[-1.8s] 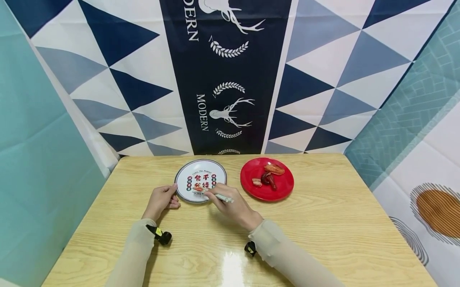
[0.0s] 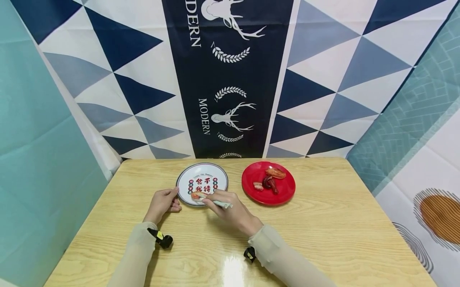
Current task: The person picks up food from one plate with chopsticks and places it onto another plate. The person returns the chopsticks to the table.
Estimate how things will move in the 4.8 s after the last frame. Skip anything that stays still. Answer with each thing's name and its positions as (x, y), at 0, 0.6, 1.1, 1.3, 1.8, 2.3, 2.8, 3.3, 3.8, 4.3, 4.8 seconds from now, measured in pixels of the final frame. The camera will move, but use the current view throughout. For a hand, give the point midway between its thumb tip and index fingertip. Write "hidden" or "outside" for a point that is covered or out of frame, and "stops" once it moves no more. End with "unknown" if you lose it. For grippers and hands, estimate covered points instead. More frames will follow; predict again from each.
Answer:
pale green chopsticks: (213, 202) (215, 201) (217, 203) (218, 202) (221, 199) (227, 194) (238, 190) (242, 191) (255, 190) (263, 191) (274, 193)
right hand: (211, 203) (212, 202) (214, 206) (214, 203) (220, 200) (229, 195) (240, 189) (242, 189) (256, 191) (263, 189) (275, 190)

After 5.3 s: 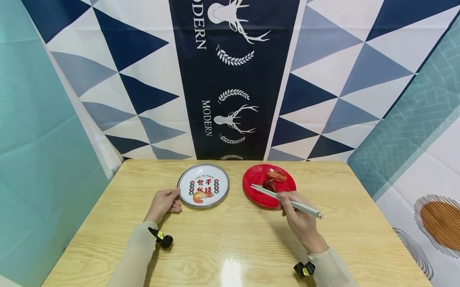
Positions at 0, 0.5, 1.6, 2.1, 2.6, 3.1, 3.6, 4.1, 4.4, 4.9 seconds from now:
pale green chopsticks: (285, 199) (294, 204) (301, 202) (300, 199) (295, 199) (294, 199) (292, 199) (291, 199) (293, 199) (296, 198)
right hand: (286, 197) (295, 201) (303, 200) (303, 196) (300, 196) (298, 195) (295, 196) (294, 197) (296, 197) (298, 195)

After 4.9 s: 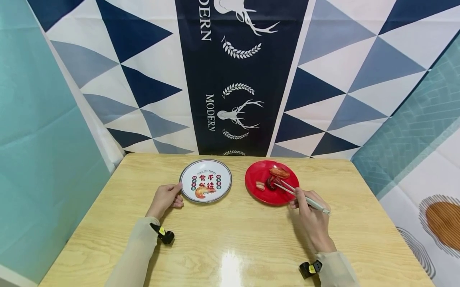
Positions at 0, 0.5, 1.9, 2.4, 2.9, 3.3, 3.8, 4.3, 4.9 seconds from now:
pale green chopsticks: (300, 196) (302, 198) (303, 198) (305, 198) (303, 197) (301, 195) (299, 193) (297, 191) (291, 189)
right hand: (302, 193) (303, 196) (305, 194) (306, 193) (304, 193) (301, 191) (300, 189) (297, 187) (292, 187)

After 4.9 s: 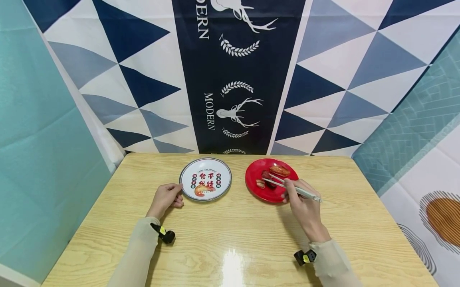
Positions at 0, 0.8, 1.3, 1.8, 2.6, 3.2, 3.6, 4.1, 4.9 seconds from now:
pale green chopsticks: (290, 187) (286, 184) (282, 184) (276, 184) (273, 183) (272, 183) (269, 183) (263, 182) (258, 180)
reddish-brown chicken drumstick: (267, 176) (263, 176) (258, 176) (252, 176) (249, 175) (247, 174) (244, 173) (239, 172) (235, 172)
right hand: (291, 185) (285, 186) (279, 184) (273, 185) (272, 185) (269, 183) (266, 182) (260, 181) (255, 179)

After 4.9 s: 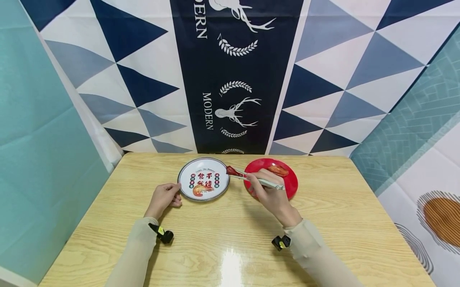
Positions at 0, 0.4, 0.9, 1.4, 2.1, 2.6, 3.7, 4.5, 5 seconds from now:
pale green chopsticks: (257, 180) (255, 180) (252, 181) (248, 181) (247, 183) (244, 183) (238, 183) (234, 185) (233, 186)
reddish-brown chicken drumstick: (233, 171) (231, 172) (228, 173) (225, 175) (224, 177) (222, 177) (217, 178) (215, 181) (214, 181)
right hand: (253, 179) (252, 180) (249, 181) (247, 181) (244, 183) (243, 182) (237, 182) (233, 185) (233, 186)

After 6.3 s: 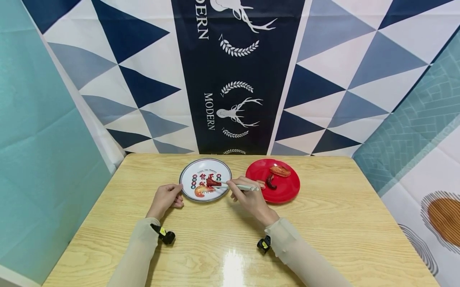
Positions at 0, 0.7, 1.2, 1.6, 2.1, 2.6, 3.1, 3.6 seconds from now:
pale green chopsticks: (235, 187) (244, 186) (259, 188) (282, 193) (298, 197) (309, 196) (306, 195) (301, 193)
right hand: (235, 187) (245, 185) (260, 187) (283, 191) (300, 194) (312, 190) (308, 189) (301, 189)

